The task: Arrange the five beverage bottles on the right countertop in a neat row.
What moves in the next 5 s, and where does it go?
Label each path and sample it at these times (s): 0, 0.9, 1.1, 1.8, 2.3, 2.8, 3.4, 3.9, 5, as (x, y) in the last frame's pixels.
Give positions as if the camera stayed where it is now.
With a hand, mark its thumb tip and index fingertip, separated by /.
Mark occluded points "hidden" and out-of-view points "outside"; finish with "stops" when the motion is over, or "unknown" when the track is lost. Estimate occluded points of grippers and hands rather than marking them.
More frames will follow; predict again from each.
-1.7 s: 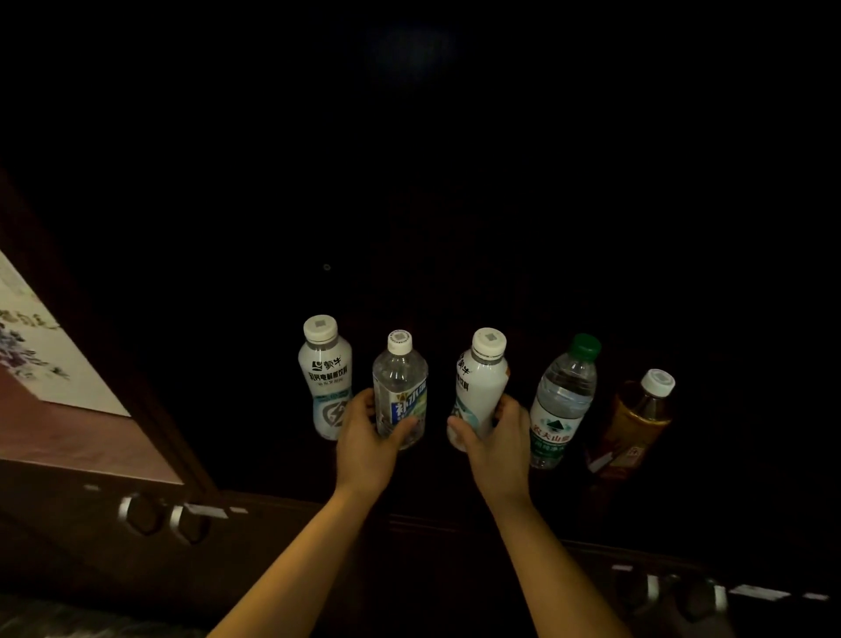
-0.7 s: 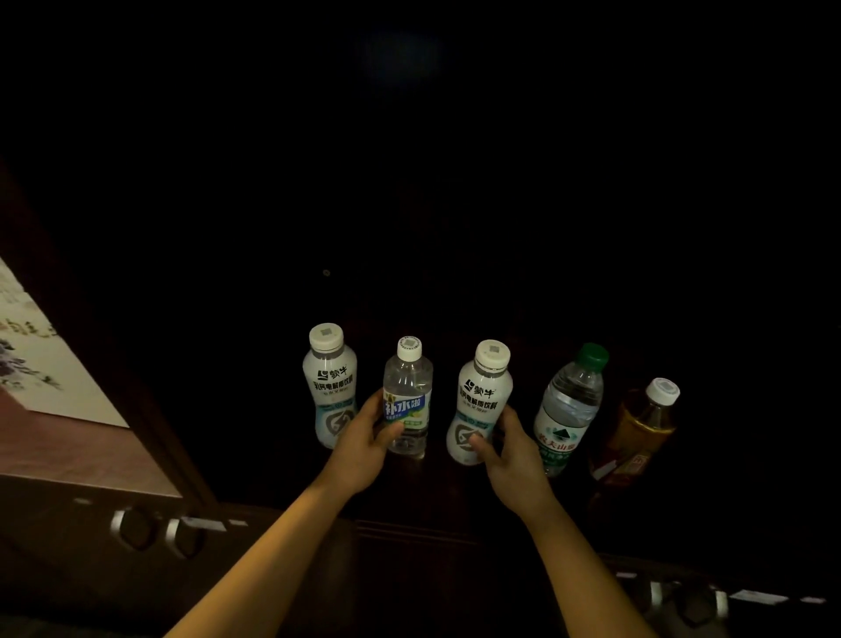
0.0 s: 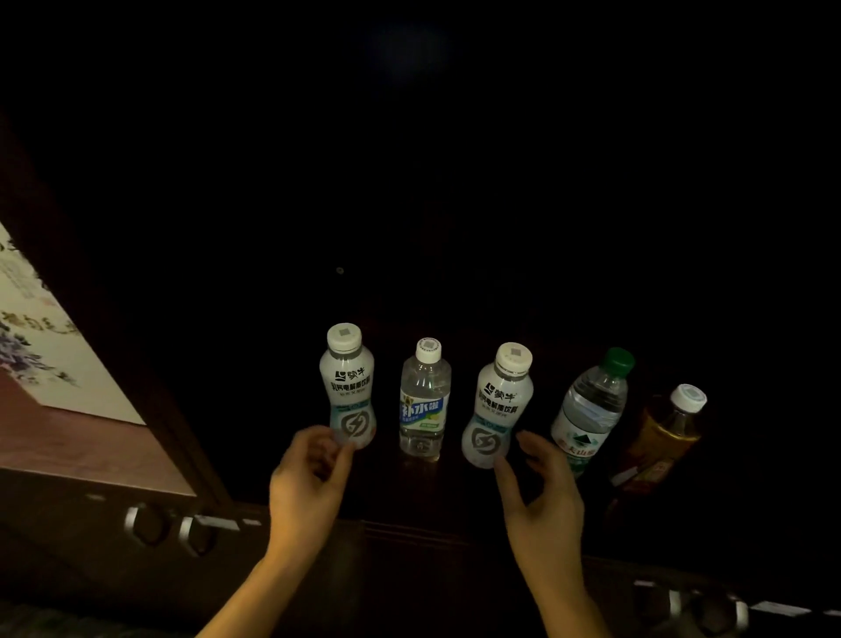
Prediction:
white drink bottle: (499, 405) (499, 405) (499, 405) (499, 405) (499, 405) (496, 404) (464, 404) stops
green-capped water bottle: (590, 412) (590, 412) (590, 412) (590, 412) (590, 412) (590, 412) (590, 412) (590, 412) (516, 410)
left hand: (351, 453)/(335, 433) (364, 416)/(346, 380) (362, 416)/(350, 378) (367, 403)/(363, 374) (365, 405)/(364, 377) stops
right hand: (497, 465)/(520, 434) (420, 423)/(440, 388) (421, 421)/(441, 385) (409, 421)/(428, 384) (485, 472)/(482, 467) (479, 440)/(500, 405) (456, 449)/(488, 404) (569, 487)/(611, 454) (516, 464)/(551, 428)

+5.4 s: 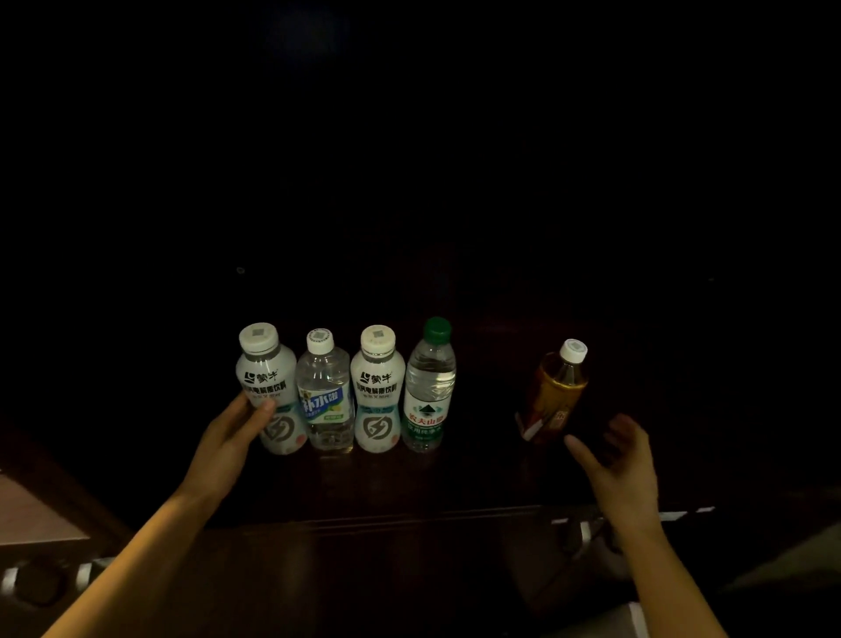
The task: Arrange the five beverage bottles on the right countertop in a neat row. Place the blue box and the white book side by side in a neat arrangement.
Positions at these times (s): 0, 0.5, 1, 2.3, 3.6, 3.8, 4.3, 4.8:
amber tea bottle: (555, 392) (540, 391) (478, 397) (471, 408) hidden hidden hidden hidden
left hand: (273, 405)/(277, 382) (273, 405)/(277, 382) (272, 406)/(276, 380) (230, 428)/(208, 381) unknown
right hand: (566, 446)/(608, 421) (537, 420)/(544, 391) (472, 427)/(487, 390) (487, 428)/(522, 375) outside outside outside outside

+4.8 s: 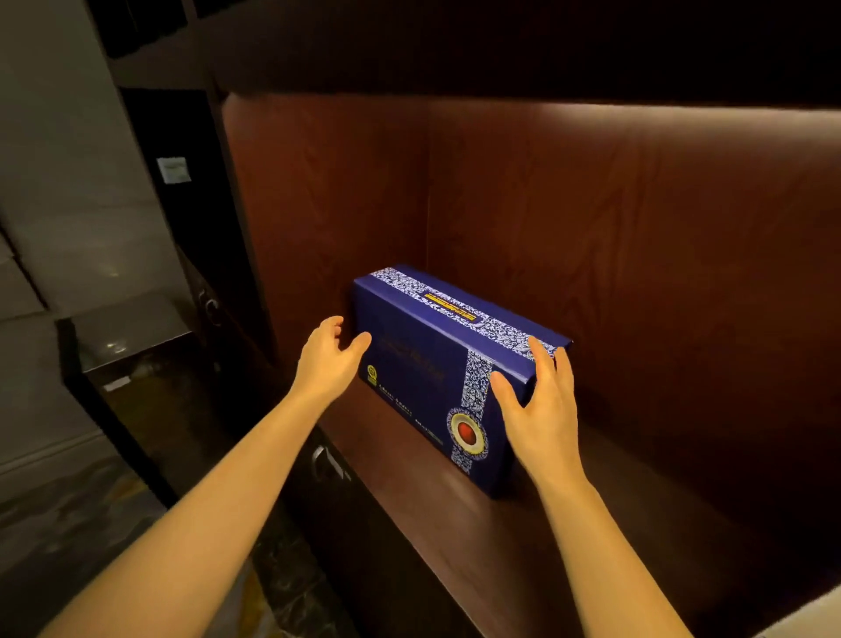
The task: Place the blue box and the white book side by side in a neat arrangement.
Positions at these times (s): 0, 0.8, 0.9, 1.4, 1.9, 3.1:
blue gift box: (449, 374) (435, 364) (441, 369) (496, 416) (524, 438) (557, 463)
white book-shaped box with floral print: (808, 618) (808, 618) (808, 618) (808, 618) (808, 618) outside
left hand: (366, 332)/(338, 316) (376, 283)/(378, 287) (379, 286)/(380, 291) (419, 316)/(420, 319) (439, 330)/(440, 332) (473, 349)/(471, 343)
right hand: (496, 374)/(534, 337) (504, 371)/(529, 347) (514, 376)/(540, 351) (605, 448)/(629, 419) (659, 518)/(706, 483) unknown

